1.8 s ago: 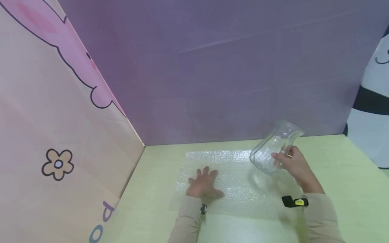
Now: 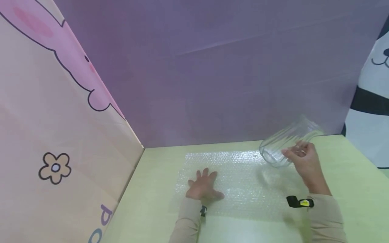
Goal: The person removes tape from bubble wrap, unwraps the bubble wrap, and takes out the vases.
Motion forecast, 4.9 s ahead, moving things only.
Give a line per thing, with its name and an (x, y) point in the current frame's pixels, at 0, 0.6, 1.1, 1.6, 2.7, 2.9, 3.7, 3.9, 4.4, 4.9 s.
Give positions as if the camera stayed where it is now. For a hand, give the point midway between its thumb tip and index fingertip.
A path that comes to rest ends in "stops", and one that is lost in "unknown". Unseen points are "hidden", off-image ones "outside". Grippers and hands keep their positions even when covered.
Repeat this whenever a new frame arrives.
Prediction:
clear glass vase: (289, 143) (296, 140) (301, 139) (302, 139) (306, 140) (307, 141) (307, 142) (309, 143) (311, 145) (312, 147)
right hand: (289, 147) (294, 146) (298, 146) (299, 145) (303, 146) (304, 146) (308, 146) (310, 146) (314, 149) (315, 151)

